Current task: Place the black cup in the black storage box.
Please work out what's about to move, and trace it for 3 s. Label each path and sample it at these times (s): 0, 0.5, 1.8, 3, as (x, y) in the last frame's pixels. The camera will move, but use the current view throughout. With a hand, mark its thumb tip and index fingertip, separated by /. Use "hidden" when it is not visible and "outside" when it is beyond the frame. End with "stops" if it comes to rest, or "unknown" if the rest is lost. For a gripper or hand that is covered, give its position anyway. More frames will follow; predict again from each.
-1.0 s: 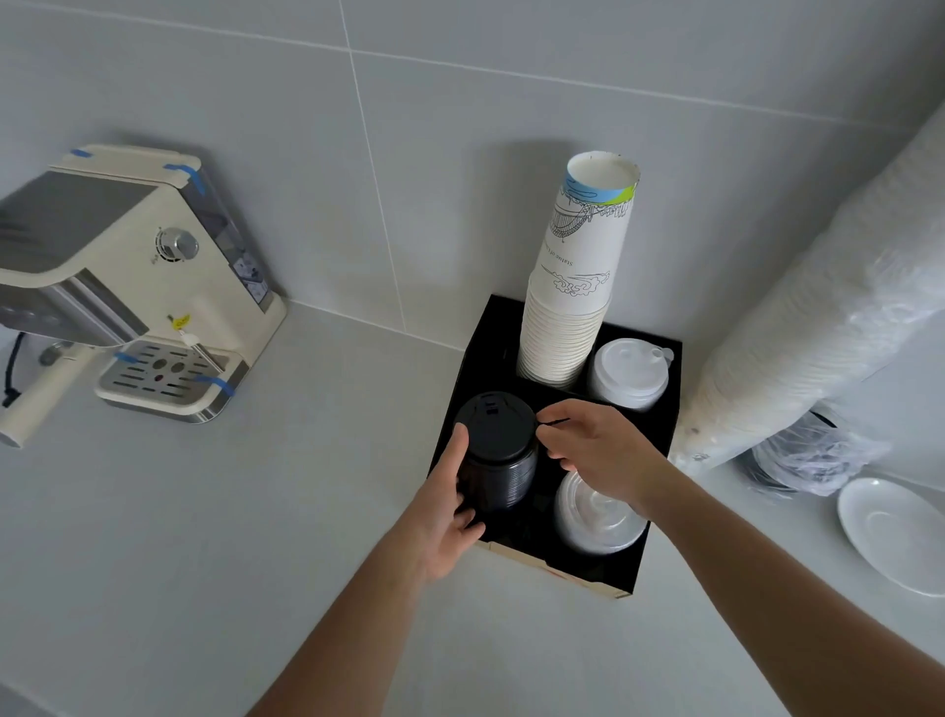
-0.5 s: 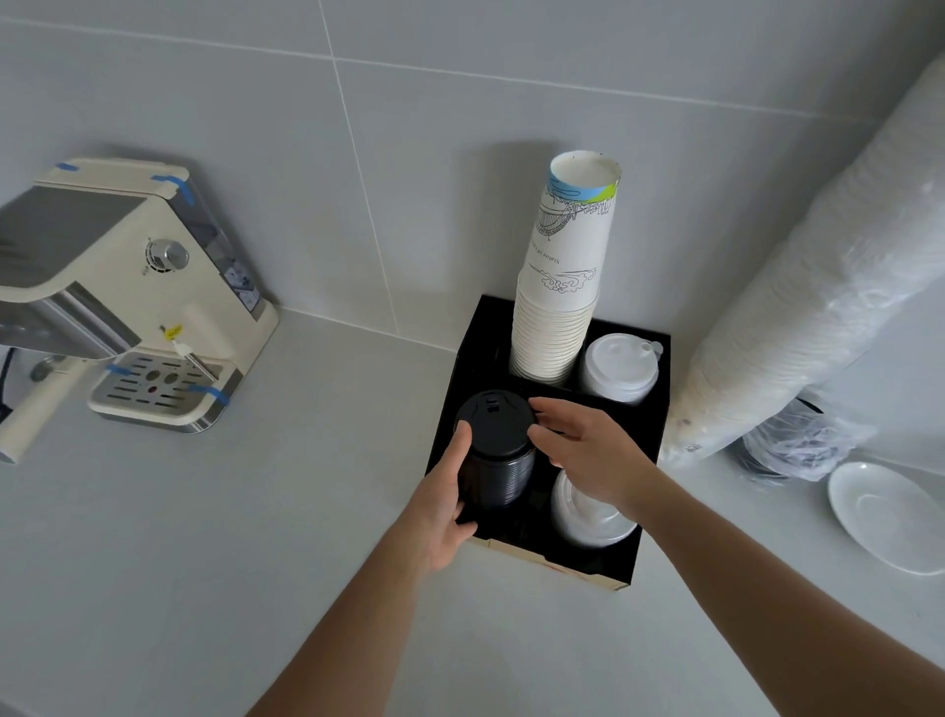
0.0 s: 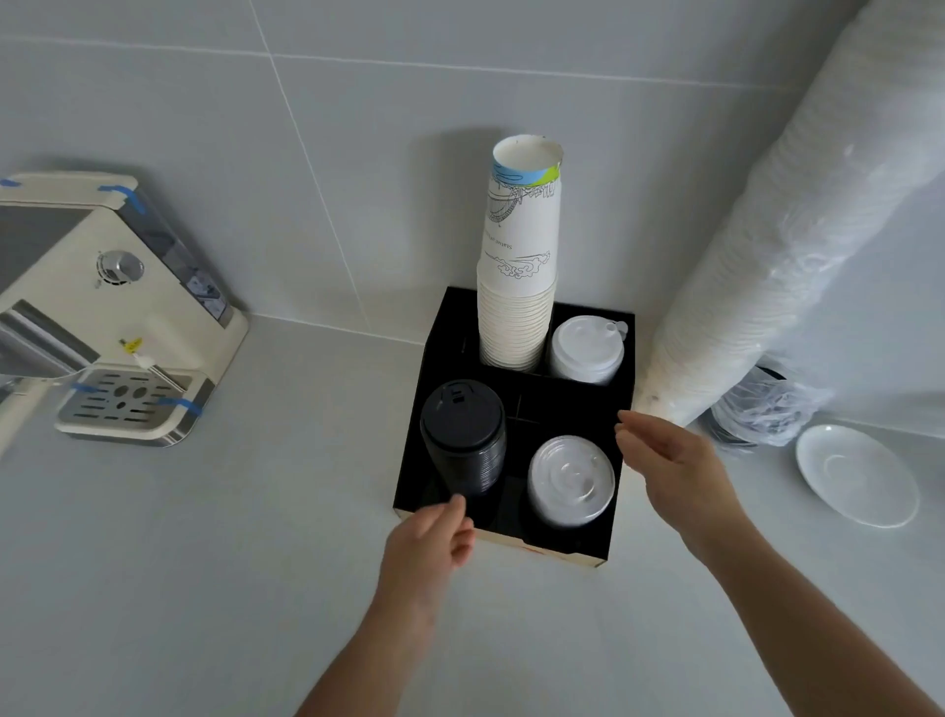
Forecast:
left hand: (460, 502)/(472, 521) (580, 489)/(560, 501) (572, 519)/(570, 532) (594, 359)/(579, 365)
right hand: (616, 435)/(611, 412) (616, 488)/(615, 459) (675, 410)/(653, 419) (650, 373)/(615, 377)

